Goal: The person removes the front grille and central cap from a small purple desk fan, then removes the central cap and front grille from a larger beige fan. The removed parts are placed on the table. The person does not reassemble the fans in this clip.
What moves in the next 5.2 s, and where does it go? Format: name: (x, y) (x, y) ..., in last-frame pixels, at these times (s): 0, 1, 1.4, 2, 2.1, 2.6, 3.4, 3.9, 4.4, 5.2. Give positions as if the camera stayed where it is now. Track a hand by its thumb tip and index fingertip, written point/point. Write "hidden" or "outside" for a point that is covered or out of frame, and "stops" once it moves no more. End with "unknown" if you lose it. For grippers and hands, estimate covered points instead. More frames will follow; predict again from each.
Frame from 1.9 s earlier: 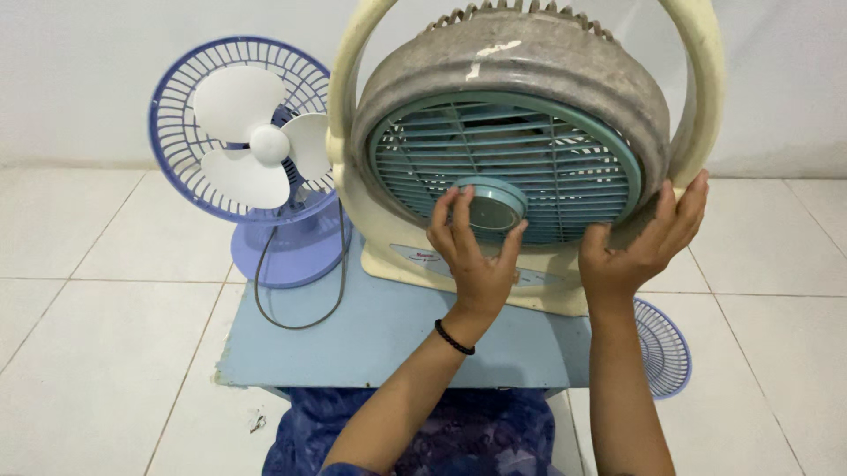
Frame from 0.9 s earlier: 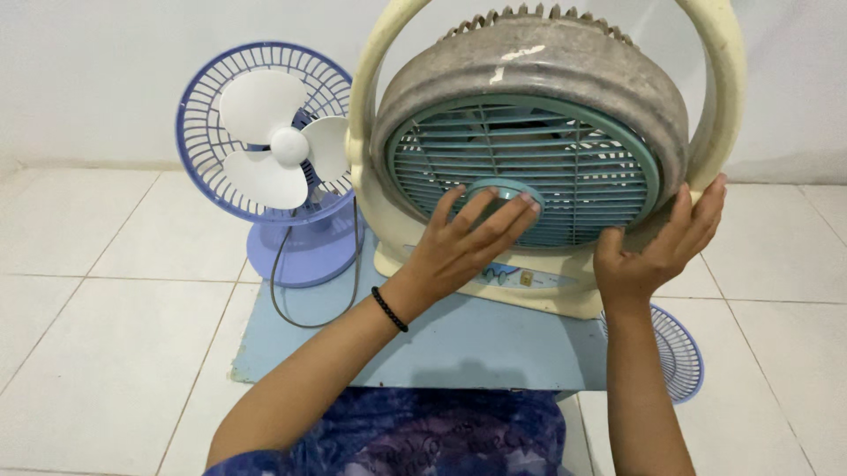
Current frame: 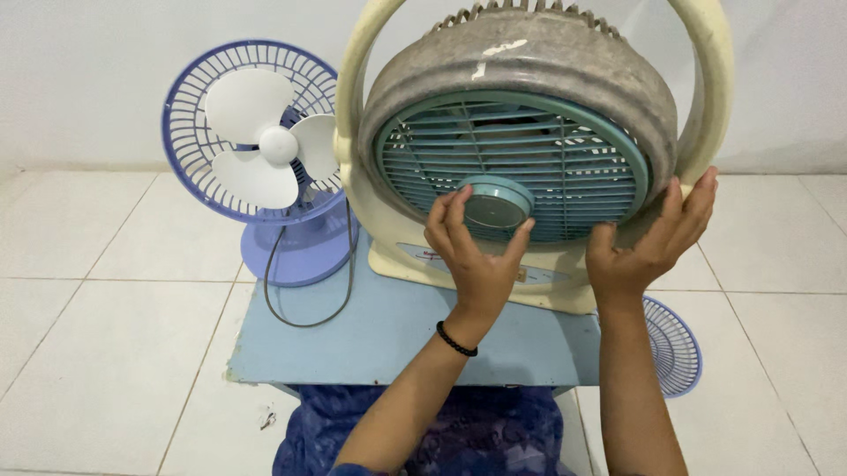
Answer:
round teal fan cap: (494, 206) (494, 200) (491, 191) stops
left hand: (531, 224)/(471, 187) (389, 109)/(360, 68) (387, 89)/(358, 72) (409, 120)/(352, 73) (408, 119)/(353, 72) (406, 117)/(351, 75) (406, 116)/(350, 73) (403, 117)/(350, 76) stops
right hand: (615, 216)/(674, 176) (603, 224)/(667, 193) (464, 229)/(506, 181) (468, 221)/(476, 175) (468, 221)/(471, 174) (473, 234)/(466, 179) (491, 227)/(452, 194) (463, 233)/(498, 185) (503, 225)/(461, 190) (465, 219)/(459, 169)

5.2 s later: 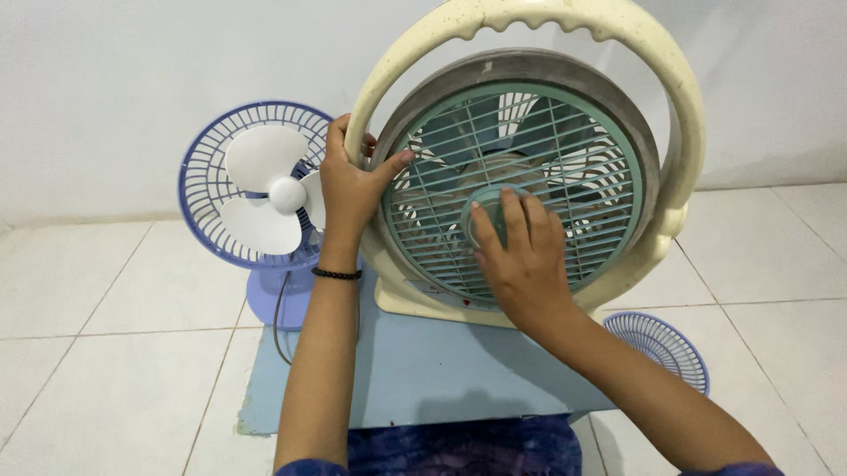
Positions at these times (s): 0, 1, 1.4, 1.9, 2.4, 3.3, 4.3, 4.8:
right hand: (479, 251)/(474, 205) (480, 256)/(519, 202) (503, 256)/(476, 216) (480, 265)/(501, 218) (504, 273)/(481, 228) (487, 263)/(486, 219) (480, 254)/(487, 217) (471, 270)/(468, 231)

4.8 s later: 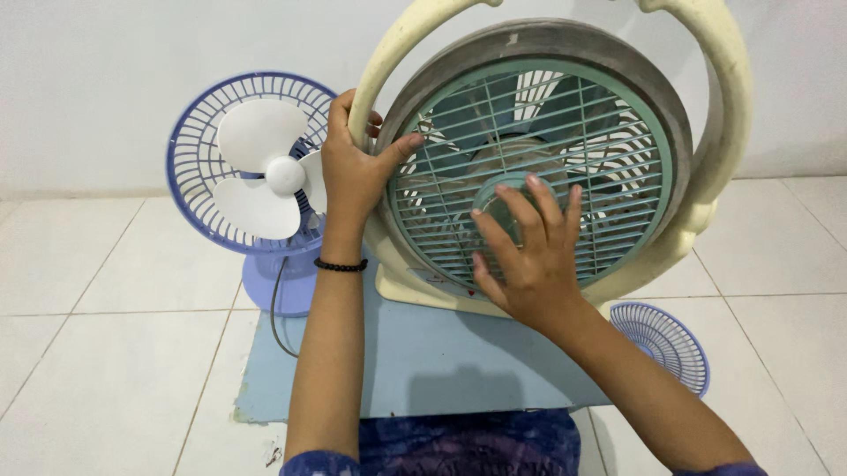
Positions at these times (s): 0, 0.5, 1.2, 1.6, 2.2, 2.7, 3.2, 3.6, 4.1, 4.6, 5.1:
left hand: (425, 140)/(368, 98) (422, 140)/(367, 98) (422, 140)/(367, 98) (424, 138)/(369, 96) (423, 139)/(370, 98) (423, 138)/(369, 96) (422, 139)/(369, 97) (424, 139)/(369, 97) (423, 140)/(370, 97) (417, 134)/(369, 93) (495, 233)/(480, 178)
right hand: (478, 255)/(478, 214) (489, 245)/(495, 199) (484, 241)/(514, 195) (495, 246)/(504, 196) (477, 249)/(506, 199) (500, 251)/(497, 202) (478, 248)/(525, 196) (497, 256)/(493, 204) (488, 246)/(517, 198) (519, 250)/(540, 203) (636, 207)/(750, 188)

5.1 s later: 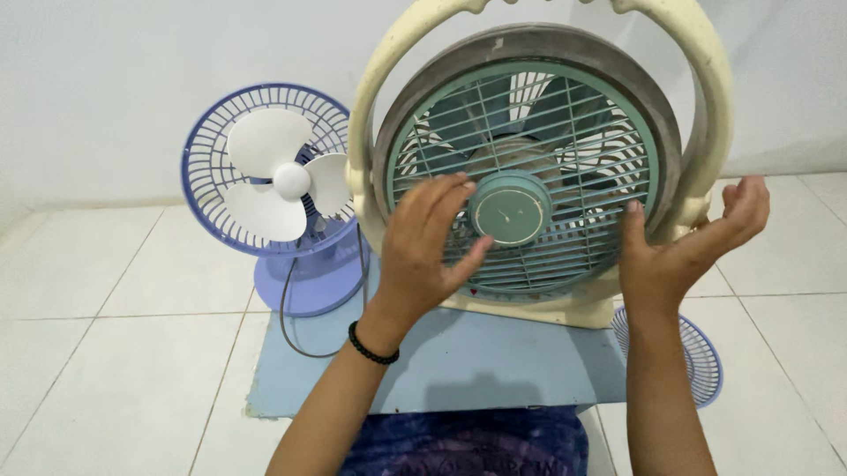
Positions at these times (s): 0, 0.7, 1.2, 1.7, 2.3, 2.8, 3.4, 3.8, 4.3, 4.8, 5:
left hand: (486, 241)/(467, 189) (509, 260)/(514, 193) (547, 241)/(483, 200) (490, 247)/(538, 209) (506, 262)/(483, 201) (503, 266)/(526, 204) (536, 252)/(492, 195) (522, 266)/(471, 210) (507, 239)/(552, 200) (550, 247)/(537, 194) (553, 248)/(529, 192)
right hand: (630, 211)/(739, 189) (625, 225)/(700, 185) (626, 229)/(699, 189) (623, 225)/(698, 190) stops

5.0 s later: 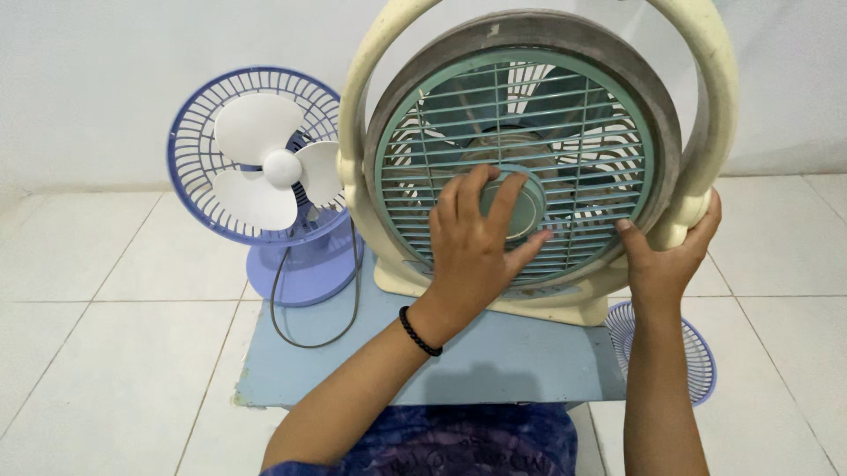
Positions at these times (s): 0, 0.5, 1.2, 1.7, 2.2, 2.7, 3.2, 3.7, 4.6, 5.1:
left hand: (546, 237)/(523, 177) (538, 237)/(503, 176) (484, 240)/(515, 181) (495, 269)/(468, 192) (493, 238)/(521, 180) (501, 249)/(476, 188) (494, 224)/(543, 182) (537, 237)/(495, 174) (527, 241)/(483, 179) (516, 258)/(532, 193)

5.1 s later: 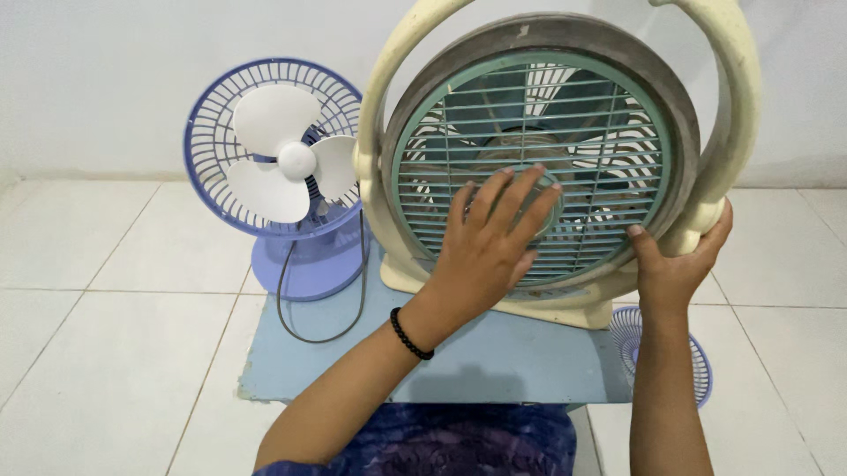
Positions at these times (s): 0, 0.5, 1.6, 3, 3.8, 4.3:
left hand: (531, 257)/(553, 192) (528, 248)/(533, 182) (437, 265)/(410, 230) (446, 279)/(415, 244) stops
right hand: (632, 227)/(714, 197) (633, 228)/(712, 199) (538, 242)/(587, 203) (479, 239)/(525, 179) (483, 243)/(520, 183) (495, 251)/(502, 191)

